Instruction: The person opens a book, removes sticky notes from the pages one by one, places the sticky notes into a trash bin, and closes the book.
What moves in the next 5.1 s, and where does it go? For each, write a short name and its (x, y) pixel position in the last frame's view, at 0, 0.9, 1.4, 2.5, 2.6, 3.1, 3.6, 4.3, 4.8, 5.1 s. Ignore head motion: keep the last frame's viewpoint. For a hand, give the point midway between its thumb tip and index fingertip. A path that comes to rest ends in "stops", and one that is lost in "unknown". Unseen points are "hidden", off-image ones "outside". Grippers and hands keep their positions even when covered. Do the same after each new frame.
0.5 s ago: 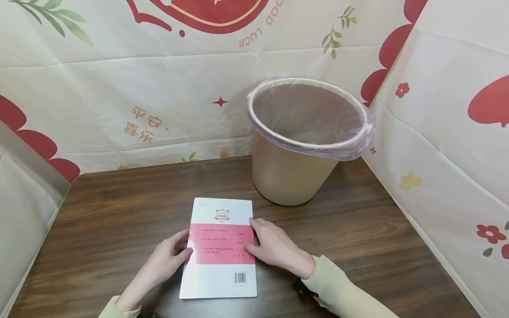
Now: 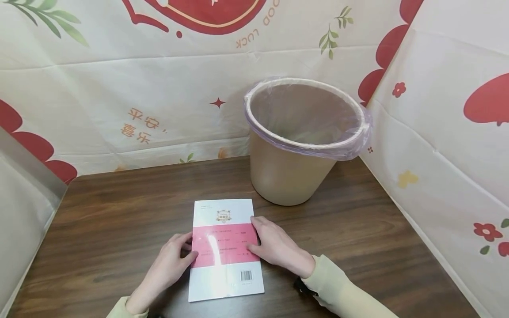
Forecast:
pink and white paperback book: (225, 247) (229, 248) (229, 245) (226, 245) (225, 244) (221, 242) (217, 240) (203, 241) (216, 227) (222, 227)
left hand: (204, 243) (208, 244) (207, 243) (243, 233) (244, 231) (240, 223) (237, 221) (199, 212) (198, 210) (203, 211)
right hand: (257, 230) (260, 230) (263, 215) (258, 210) (257, 209) (246, 207) (236, 205) (248, 215) (257, 212) (257, 217)

